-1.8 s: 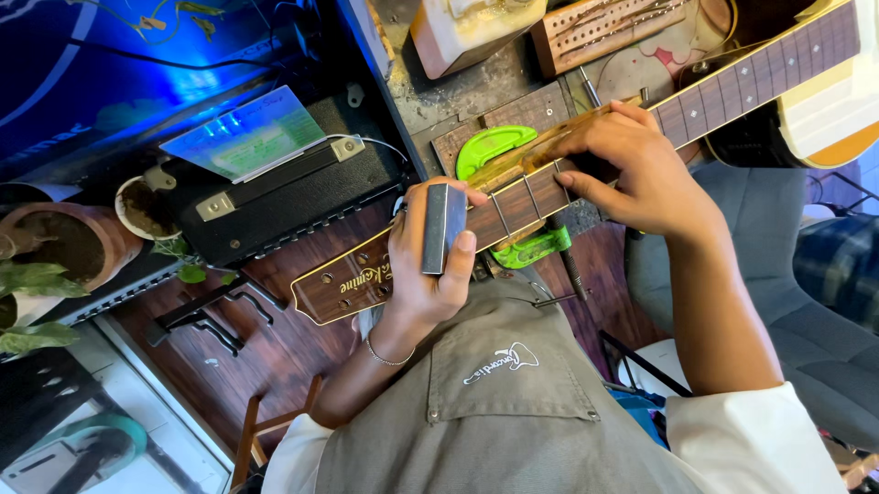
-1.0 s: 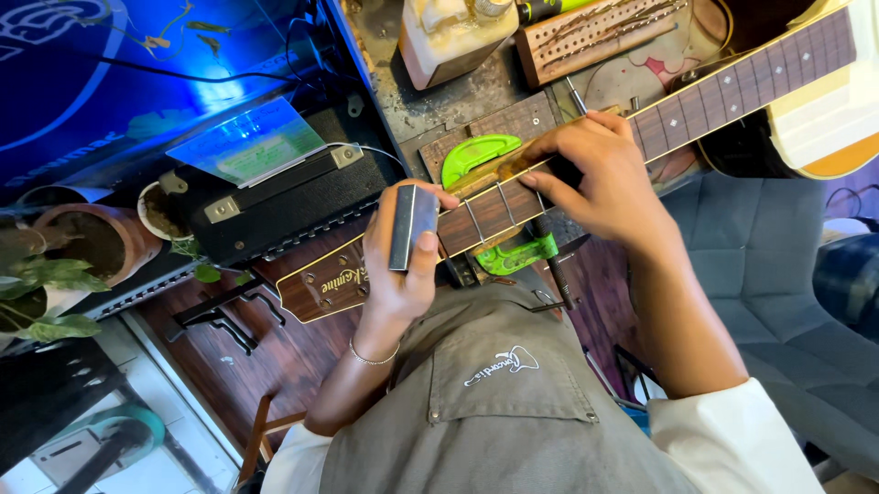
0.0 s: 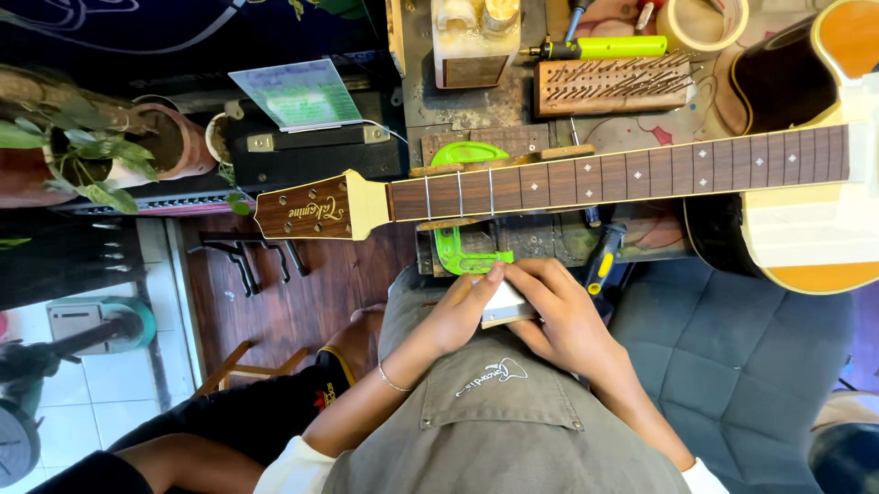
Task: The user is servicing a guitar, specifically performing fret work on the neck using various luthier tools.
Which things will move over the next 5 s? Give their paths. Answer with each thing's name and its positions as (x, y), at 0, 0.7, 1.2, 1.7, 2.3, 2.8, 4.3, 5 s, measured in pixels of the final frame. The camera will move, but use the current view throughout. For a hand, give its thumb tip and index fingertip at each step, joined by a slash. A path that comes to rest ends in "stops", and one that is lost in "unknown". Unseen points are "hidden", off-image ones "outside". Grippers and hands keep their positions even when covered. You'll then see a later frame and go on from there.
small rectangular metal block: (505, 302) (527, 181) (504, 174) (507, 172) (519, 165) (506, 169) (558, 272) (540, 242)
left hand: (500, 270)/(501, 315) (482, 206)/(483, 183) (477, 198)/(478, 186) (478, 196)/(475, 186) (477, 196)/(476, 185) (476, 198)/(473, 189) (483, 216)/(483, 192) (493, 166)/(484, 172)
right hand: (507, 309)/(501, 270) (530, 182)/(547, 140) (515, 168)/(527, 131) (513, 167)/(524, 130) (524, 166)/(536, 128) (509, 167)/(520, 127) (562, 274)/(572, 233) (536, 247)/(557, 215)

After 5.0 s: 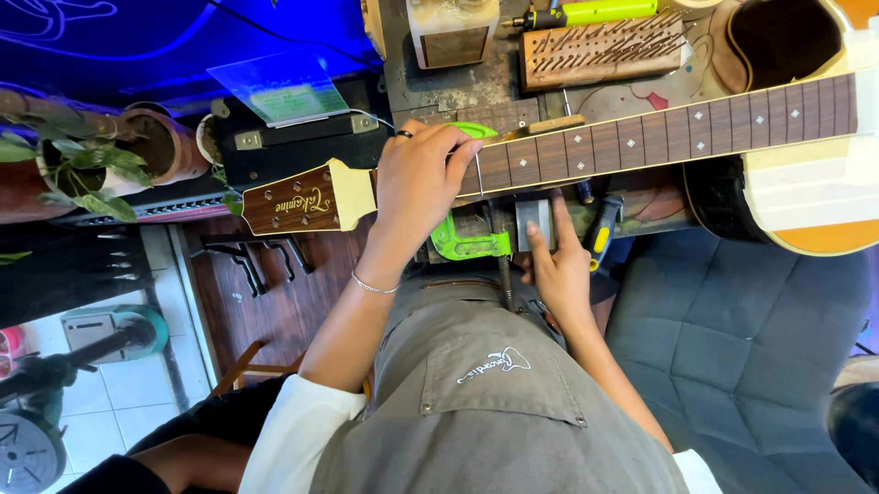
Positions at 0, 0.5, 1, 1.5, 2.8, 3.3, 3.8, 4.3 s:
left hand: (478, 147)/(470, 154) (431, 156)/(439, 152) (425, 174)/(424, 162) (433, 211)/(429, 163) (486, 205)/(474, 150) (523, 197)/(507, 145) (522, 155)/(503, 156) (532, 143)/(493, 170)
right hand: (530, 229)/(551, 194) (528, 242)/(563, 204) (533, 258)/(577, 212) (538, 261)/(575, 215) (531, 259)/(559, 211) (545, 262)/(565, 221) (601, 231)/(605, 213) (593, 223)/(618, 190)

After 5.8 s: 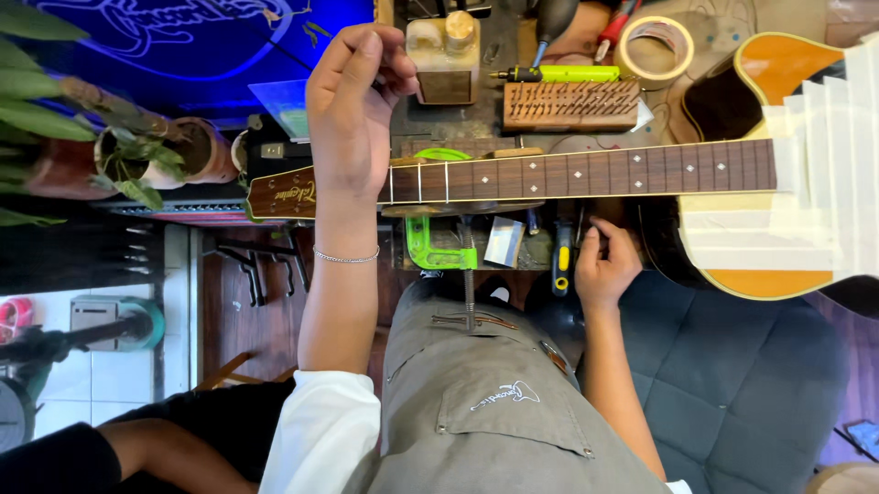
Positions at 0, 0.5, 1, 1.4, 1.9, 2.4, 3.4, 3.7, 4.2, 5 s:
short piece of fret wire: hidden hidden hidden hidden hidden (448, 238) (432, 231) (468, 172) stops
left hand: (372, 43)/(398, 42) (540, 56)/(543, 61) (545, 83)/(542, 81) (550, 57)/(546, 54) (508, 160)/(507, 163) (447, 219)/(442, 239) (433, 230)/(442, 234) (414, 181)/(422, 170) (442, 194)/(449, 162) (368, 199)/(369, 143)
right hand: (596, 231)/(593, 220) (596, 233)/(593, 221) (598, 231)/(596, 220) (598, 230)/(596, 219) (529, 218)/(537, 198) (445, 247)/(451, 243) (423, 261)/(437, 213) (466, 193)/(475, 142) stops

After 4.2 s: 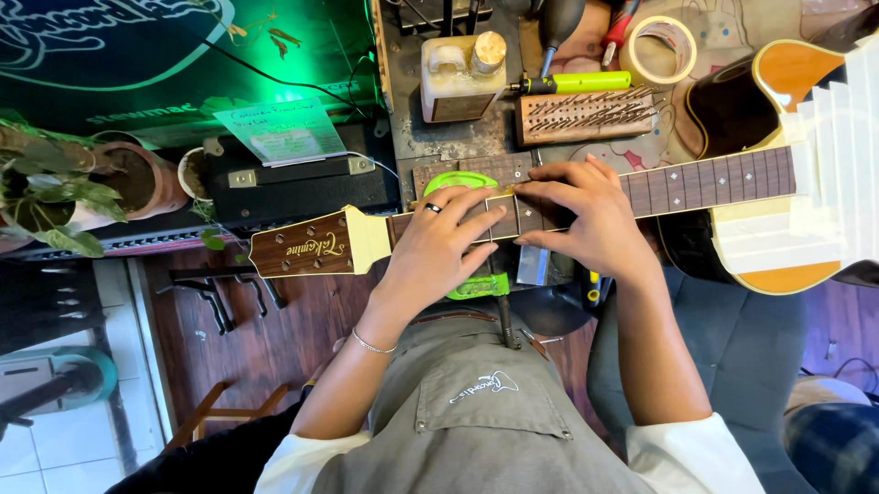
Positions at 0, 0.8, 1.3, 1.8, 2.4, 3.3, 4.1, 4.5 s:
left hand: (495, 244)/(503, 213) (412, 258)/(406, 196) (503, 254)/(510, 215) (503, 247)/(514, 223) (503, 247)/(502, 233) (522, 221)/(518, 216) (525, 218)/(515, 195) (527, 213)/(517, 195)
right hand: (521, 244)/(523, 191) (521, 244)/(524, 192) (522, 244)/(523, 193) (522, 243)/(523, 192) (527, 236)/(518, 196) (534, 249)/(539, 194) (522, 246)/(534, 196) (527, 255)/(534, 225)

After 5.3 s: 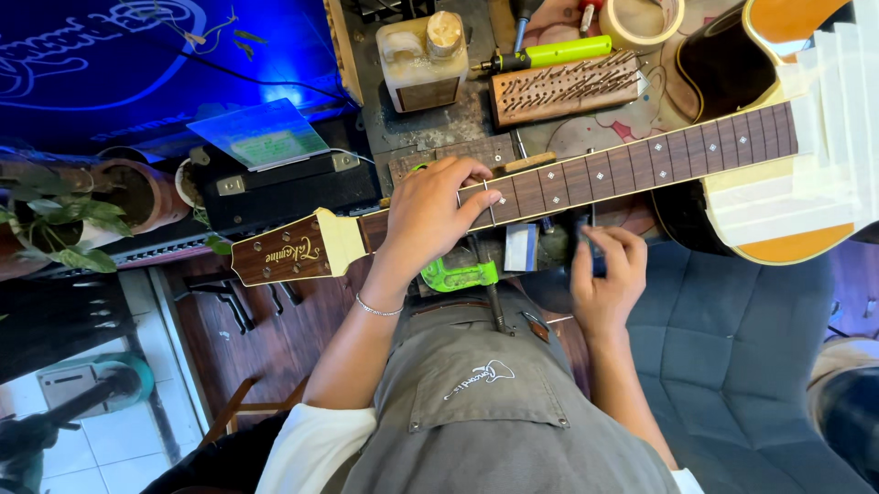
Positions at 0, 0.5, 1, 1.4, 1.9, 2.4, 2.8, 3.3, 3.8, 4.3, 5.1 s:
short piece of fret wire: (489, 202) (488, 204) (485, 161) (482, 121) hidden hidden hidden (494, 254) (486, 203) (473, 188) (466, 175)
hammer with yellow and black handle: (595, 254) (583, 243) (595, 273) (595, 249) (588, 229) (587, 226) (571, 253) stops
left hand: (492, 199)/(486, 182) (498, 199)/(484, 172) (494, 211)/(493, 207) (412, 157)/(411, 149) (466, 119)/(461, 124) (469, 119)/(466, 122) (485, 188)/(478, 188) (492, 264)/(494, 264) (457, 206)/(462, 190) (479, 215)/(484, 195) (472, 211)/(480, 188)
right hand: (582, 242)/(585, 230) (571, 241)/(594, 219) (578, 271)/(600, 247) (586, 239)/(607, 218) (579, 231)/(600, 216) (581, 231)/(601, 217) (605, 262)/(627, 241) (490, 280)/(498, 228) (499, 224)/(493, 179) (492, 223)/(488, 179) (489, 217)/(480, 170)

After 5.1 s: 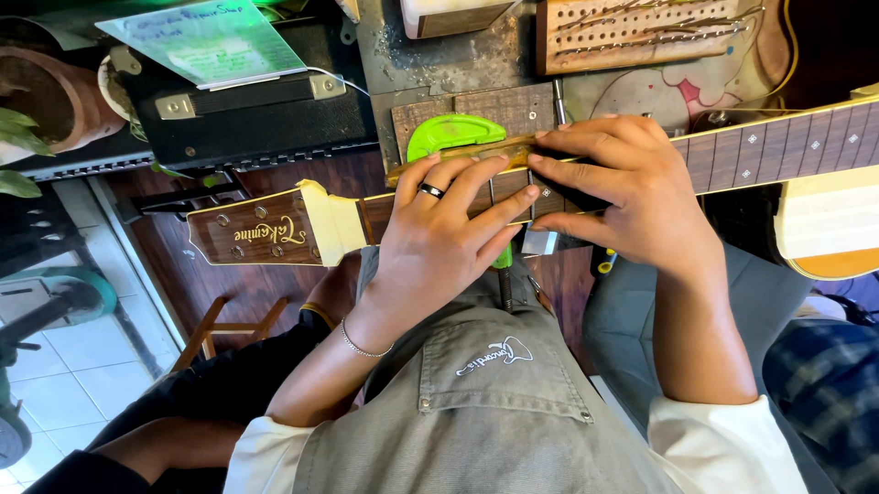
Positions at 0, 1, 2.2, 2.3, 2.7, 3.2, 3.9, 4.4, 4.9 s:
short piece of fret wire: (532, 193) (532, 195) (533, 197) (532, 199) (526, 213) (534, 347) (524, 297) (522, 204) (519, 199)
left hand: (512, 212)/(532, 191) (514, 211)/(532, 192) (516, 213)/(534, 192) (513, 213)/(534, 192) (513, 221)/(523, 203) (534, 322)/(531, 317) (534, 295)/(528, 284) (501, 232)/(501, 220) (510, 216)/(521, 205)
right hand: (534, 224)/(531, 161) (535, 231)/(533, 159) (532, 226)/(533, 164) (533, 227)/(534, 169) (545, 229)/(536, 167) (545, 353)/(523, 302) (523, 317)/(533, 259) (524, 233)/(531, 162) (520, 229)/(528, 160)

